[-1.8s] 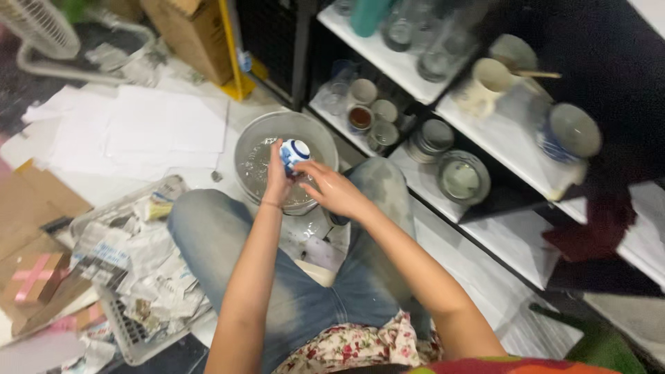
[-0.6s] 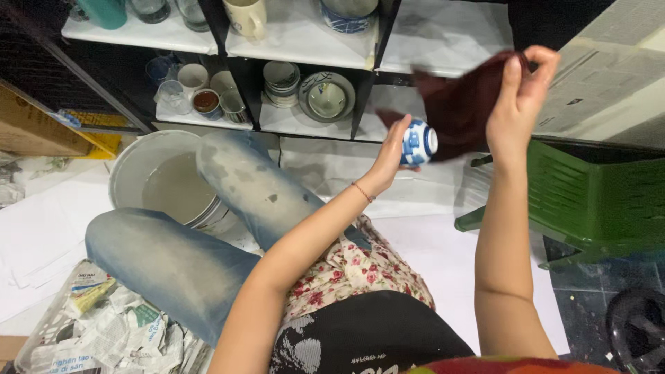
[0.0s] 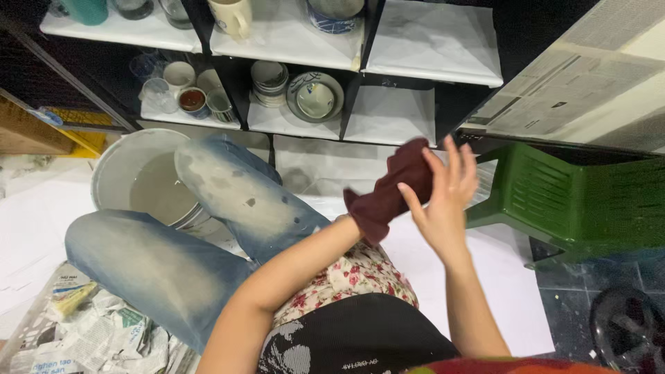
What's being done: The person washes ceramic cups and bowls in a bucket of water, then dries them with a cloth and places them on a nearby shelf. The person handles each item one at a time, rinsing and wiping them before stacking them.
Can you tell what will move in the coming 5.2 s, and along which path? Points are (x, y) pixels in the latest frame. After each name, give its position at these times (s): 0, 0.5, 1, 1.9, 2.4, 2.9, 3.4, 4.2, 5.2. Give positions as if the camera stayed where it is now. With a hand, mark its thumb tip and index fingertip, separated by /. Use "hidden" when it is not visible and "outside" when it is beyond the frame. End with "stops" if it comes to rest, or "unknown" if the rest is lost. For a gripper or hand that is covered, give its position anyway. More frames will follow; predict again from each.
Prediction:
small blue-and-white checkered cup: (412, 176) (408, 190) (403, 206) (406, 192) (412, 204) (390, 190) (409, 215) (417, 202) (375, 199)
maroon cloth: (393, 190) (407, 182) (408, 188) (496, 161) (399, 223) (453, 216) (414, 186) (457, 185) (407, 162)
left hand: (406, 171)/(427, 164) (400, 160)/(418, 154) (425, 200)/(414, 151) (391, 193)/(406, 167) (423, 204)/(420, 190) (381, 172)/(398, 164) (420, 217)/(404, 180) (407, 203)/(414, 180) (375, 187)/(375, 168)
right hand: (403, 185)/(425, 156) (415, 178)/(425, 157) (431, 179)/(416, 174) (568, 157)/(528, 131) (389, 227)/(400, 216) (477, 208)/(446, 190) (423, 206)/(430, 180) (428, 201)/(441, 185) (421, 158)/(421, 162)

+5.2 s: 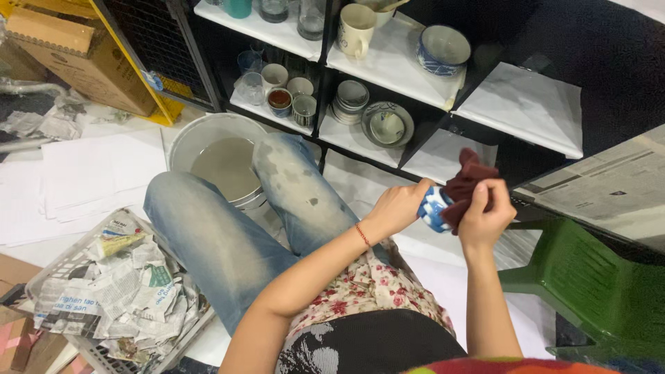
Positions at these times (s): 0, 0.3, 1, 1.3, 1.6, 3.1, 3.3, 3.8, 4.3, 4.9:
small blue-and-white checkered cup: (436, 209) (421, 160) (420, 46) (423, 28) (407, 48) (416, 22) (412, 26) stops
maroon cloth: (468, 185) (468, 199) (420, 123) (438, 103) (426, 120) (426, 118) (423, 118) (380, 154) (465, 96) (377, 83)
blue patterned bowl with white interior: (444, 50) (444, 50) (444, 50) (444, 50) (444, 50) (444, 53) (442, 52) (374, 100) (354, 107) (330, 108)
left hand: (426, 203)/(430, 186) (408, 168)/(412, 152) (429, 62)/(415, 84) (432, 53)/(425, 86) (417, 66)/(417, 95) (424, 60)/(426, 60) (420, 51)/(425, 54) (361, 89)/(385, 99) (338, 100)/(360, 101) (335, 106)/(356, 108)
right hand: (482, 184)/(479, 189) (475, 176)/(494, 157) (441, 70)/(431, 79) (450, 55)/(438, 70) (435, 66)/(452, 69) (440, 100)/(452, 96) (437, 106)/(447, 102) (389, 151)/(393, 139) (517, 72)/(505, 64) (367, 107)/(365, 95)

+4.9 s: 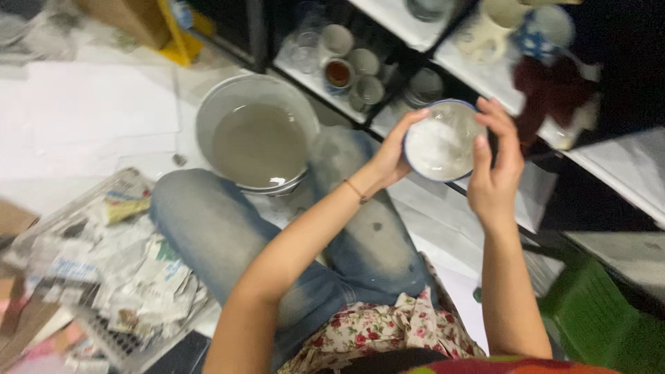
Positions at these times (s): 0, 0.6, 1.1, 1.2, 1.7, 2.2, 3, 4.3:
blue patterned bowl with white interior: (445, 140) (275, 143) (287, 164) (285, 161) (274, 151) (275, 155) (278, 154) (282, 150)
left hand: (421, 112)/(443, 116) (259, 126)/(268, 135) (270, 154)/(269, 158) (269, 156)/(269, 158) (266, 150)/(260, 149) (272, 156)/(268, 156) stops
right hand: (480, 137)/(479, 119) (294, 138)/(278, 124) (294, 161)/(294, 151) (293, 160)/(297, 153) (280, 169)/(281, 168) (286, 169)/(273, 155) (292, 172)/(288, 168) (300, 150)/(301, 144)

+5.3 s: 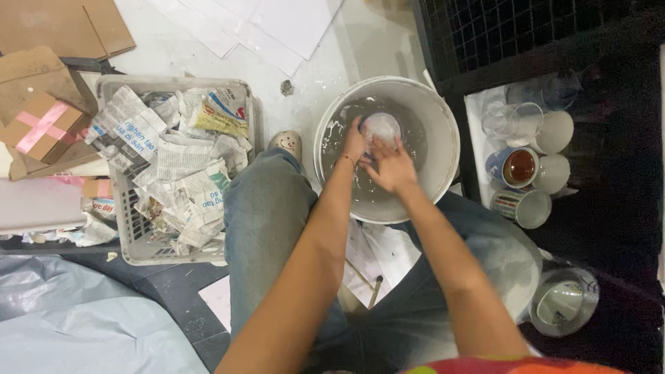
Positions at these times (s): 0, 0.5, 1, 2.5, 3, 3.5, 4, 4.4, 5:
blue patterned bowl with white interior: (380, 131) (377, 140) (382, 144) (404, 142) (409, 159) (413, 178) (412, 191) (416, 194) (395, 149)
left hand: (367, 133)/(361, 123) (362, 138)/(359, 123) (362, 141)/(362, 120) (387, 121)/(400, 120) (398, 149)/(416, 132) (397, 162)/(420, 144) (393, 148)/(423, 152) (407, 149)/(433, 165) (385, 133)/(398, 131)
right hand: (364, 164)/(376, 139) (387, 172)/(382, 148) (389, 167)/(382, 150) (446, 123)/(412, 117) (391, 229)/(402, 201) (405, 240)/(433, 203) (400, 234)/(417, 195) (421, 166)/(435, 154) (401, 148)/(413, 122)

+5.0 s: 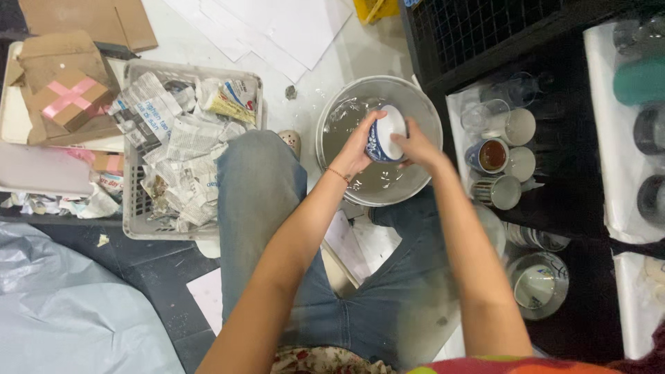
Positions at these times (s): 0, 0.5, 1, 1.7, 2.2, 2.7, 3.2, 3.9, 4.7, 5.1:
blue patterned bowl with white interior: (387, 134) (361, 151) (367, 156) (385, 123) (388, 119) (387, 112) (382, 104) (395, 110) (384, 123) (359, 131)
left hand: (380, 112)/(390, 116) (341, 131)/(350, 140) (350, 125)/(355, 138) (360, 105)/(370, 111) (367, 99)/(376, 106) (358, 101)/(364, 99) (357, 98)/(367, 101) (362, 95)/(381, 96) (367, 103)/(374, 114) (378, 145)/(371, 134)
right hand: (392, 136)/(402, 117) (377, 134)/(371, 139) (384, 140)/(375, 145) (381, 128)/(403, 106) (374, 129)/(413, 102) (369, 118)/(406, 98) (370, 110)/(402, 88) (406, 123)/(421, 109) (385, 137)/(397, 114) (391, 151)/(392, 152)

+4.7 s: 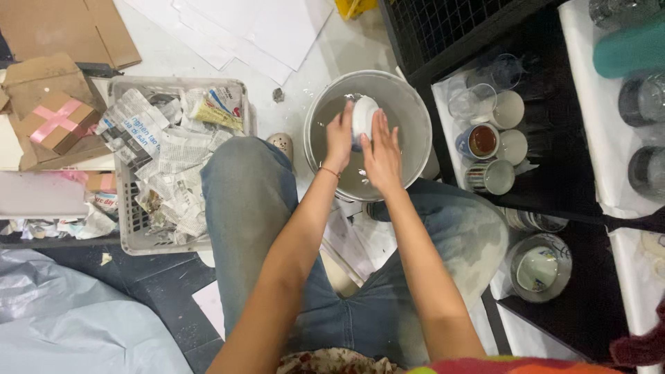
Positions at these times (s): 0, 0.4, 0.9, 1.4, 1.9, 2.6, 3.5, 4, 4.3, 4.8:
maroon cloth: (644, 348) (644, 348) (644, 348) (644, 348) (644, 348) (644, 348) outside outside outside outside
blue patterned bowl with white interior: (364, 123) (344, 131) (355, 133) (367, 136) (391, 134) (369, 140) (553, 360) outside outside outside
left hand: (346, 104)/(354, 114) (364, 144)/(356, 133) (354, 137)/(355, 135) (367, 117)/(372, 118) (363, 117)/(362, 118) (356, 148)/(334, 124) (558, 340)/(571, 338) outside outside outside
right hand: (364, 137)/(374, 113) (378, 148)/(380, 149) (364, 155)/(367, 154) (389, 130)/(369, 132) (391, 120)/(410, 116) (570, 322)/(588, 321) outside outside outside outside

